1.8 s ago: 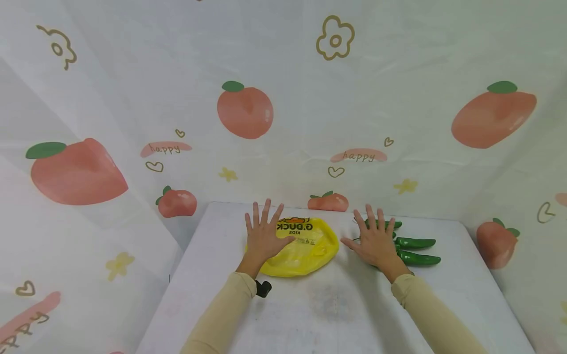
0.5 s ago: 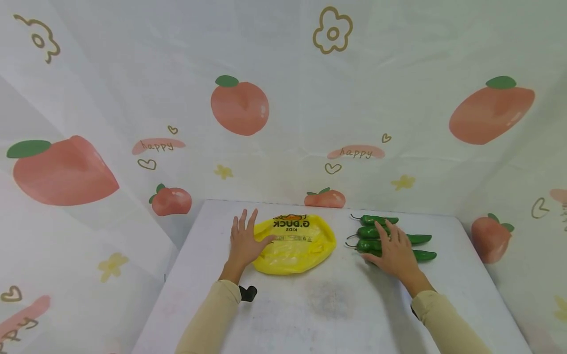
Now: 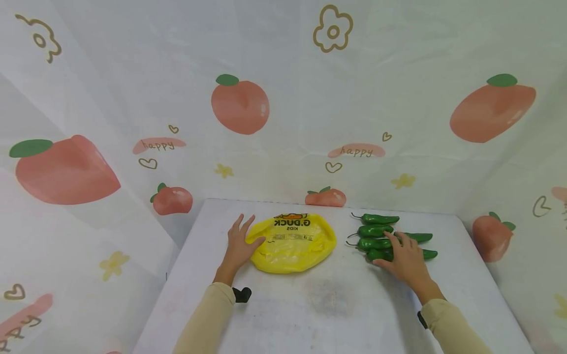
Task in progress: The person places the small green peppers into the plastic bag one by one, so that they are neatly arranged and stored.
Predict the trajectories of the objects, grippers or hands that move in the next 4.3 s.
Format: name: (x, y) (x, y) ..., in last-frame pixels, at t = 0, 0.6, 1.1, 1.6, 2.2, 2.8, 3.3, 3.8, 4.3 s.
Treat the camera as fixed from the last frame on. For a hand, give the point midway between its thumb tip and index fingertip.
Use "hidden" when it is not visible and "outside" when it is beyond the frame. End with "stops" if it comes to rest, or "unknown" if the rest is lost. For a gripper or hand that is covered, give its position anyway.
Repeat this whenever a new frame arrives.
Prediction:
small green pepper: (381, 255) (382, 257) (383, 258) (382, 258) (380, 260) (379, 255) (374, 242) (366, 234) (355, 228)
left hand: (256, 228) (251, 235) (249, 235) (248, 237) stops
right hand: (379, 248) (385, 257) (385, 260) (384, 261) (385, 263) (384, 257) (378, 243) (372, 236) (359, 228)

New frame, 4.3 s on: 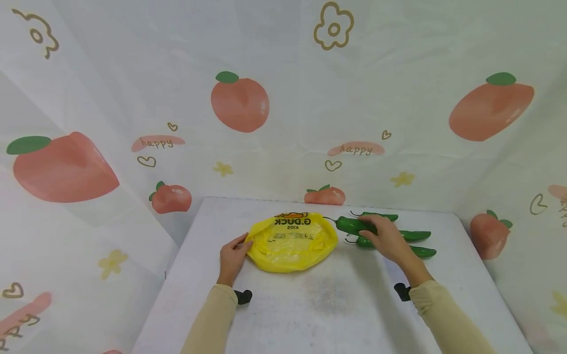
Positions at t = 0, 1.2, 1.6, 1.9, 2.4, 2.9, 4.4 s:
small green pepper: (354, 226) (325, 224) (318, 224) (310, 224) (300, 224) (294, 225) (288, 227)
right hand: (359, 226) (327, 225) (320, 224) (313, 223) (303, 222) (298, 224) (290, 228)

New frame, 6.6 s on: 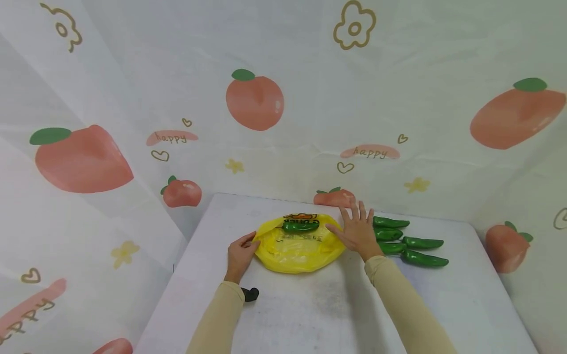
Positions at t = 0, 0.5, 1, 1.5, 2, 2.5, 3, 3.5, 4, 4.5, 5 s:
small green pepper: (387, 248) (387, 248) (387, 248) (387, 248) (387, 248) (382, 248) (381, 249) (381, 246) (381, 240) (381, 236) (371, 228)
right hand: (332, 216) (348, 220) (360, 229) (368, 241) (376, 249) (379, 249) (379, 251) (379, 248) (381, 244) (381, 236) (370, 229)

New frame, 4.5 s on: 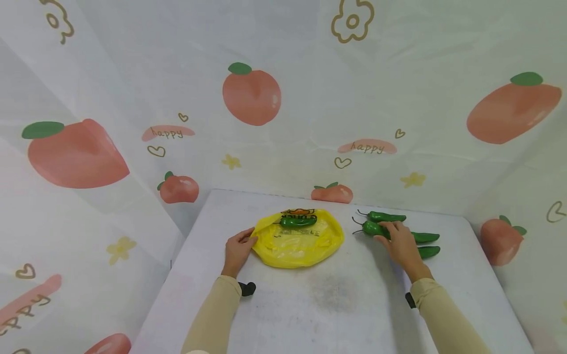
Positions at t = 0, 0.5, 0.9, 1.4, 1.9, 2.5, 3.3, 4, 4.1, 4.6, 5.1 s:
small green pepper: (378, 231) (369, 223) (360, 220) (351, 216) (337, 216) (323, 217) (304, 223) (297, 227) (297, 227) (295, 229) (294, 233)
right hand: (378, 231) (367, 224) (358, 220) (348, 217) (334, 218) (318, 218) (301, 223) (293, 228) (292, 229) stops

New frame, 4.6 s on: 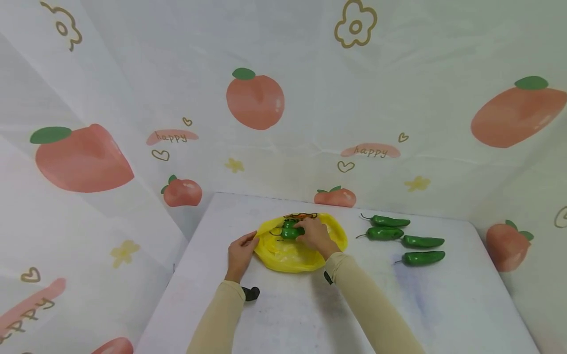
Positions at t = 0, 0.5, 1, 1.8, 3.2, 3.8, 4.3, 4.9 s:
right hand: (292, 235) (291, 235) (292, 232) (301, 219) (334, 222) (353, 224) (363, 230) (373, 230)

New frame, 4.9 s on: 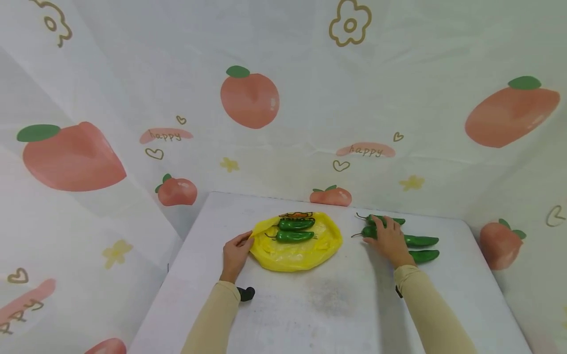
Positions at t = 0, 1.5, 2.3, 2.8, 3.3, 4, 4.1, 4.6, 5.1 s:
small green pepper: (378, 232) (376, 236) (373, 227) (371, 227) (367, 226) (353, 227) (350, 229) (337, 231) (323, 236)
right hand: (369, 230) (370, 238) (370, 227) (367, 226) (365, 227) (352, 228) (349, 230) (335, 232) (320, 238)

